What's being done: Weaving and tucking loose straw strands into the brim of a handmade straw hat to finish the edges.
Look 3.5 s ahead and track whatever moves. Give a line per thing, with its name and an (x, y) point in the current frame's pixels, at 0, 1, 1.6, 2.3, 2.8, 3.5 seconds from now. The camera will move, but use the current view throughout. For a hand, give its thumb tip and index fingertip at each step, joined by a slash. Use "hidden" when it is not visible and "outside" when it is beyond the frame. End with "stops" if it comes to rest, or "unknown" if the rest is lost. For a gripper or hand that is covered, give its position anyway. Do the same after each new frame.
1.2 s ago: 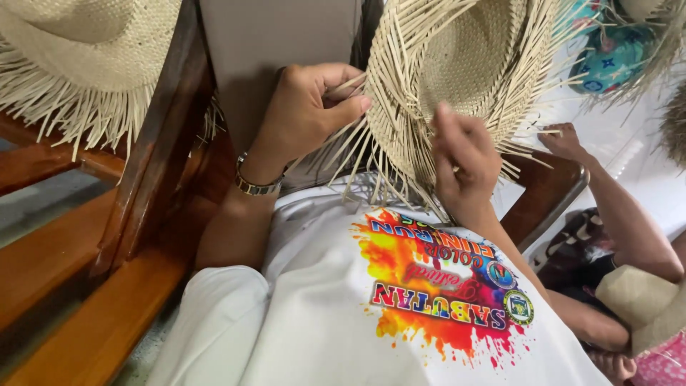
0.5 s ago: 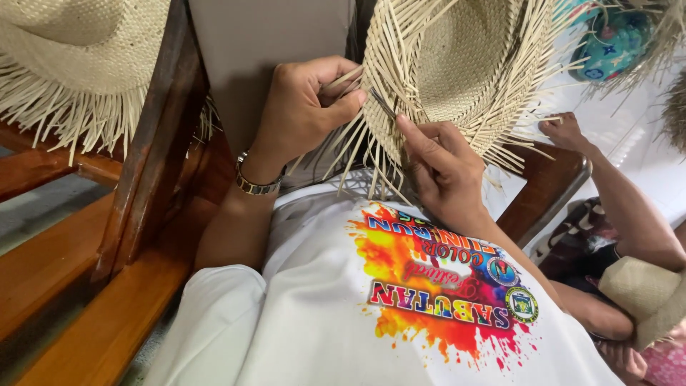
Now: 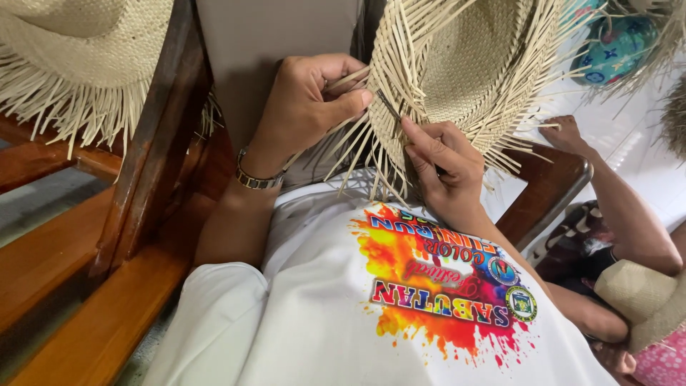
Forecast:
woven straw hat with loose brim strands: (461, 71) (456, 71) (462, 69) (465, 68) (485, 65) (490, 70)
thin metal weaving tool: (392, 112) (386, 107) (386, 102) (387, 100) (401, 91) (406, 89)
left hand: (370, 94)/(357, 101) (365, 93)/(350, 102) (366, 81)/(357, 94) (363, 77)/(361, 94) (320, 70)/(357, 56) (362, 76)/(376, 91)
right hand: (412, 144)/(409, 124) (400, 144)/(401, 117) (398, 133)/(395, 107) (405, 129)/(398, 107) (414, 130)/(417, 100) (421, 130)/(424, 101)

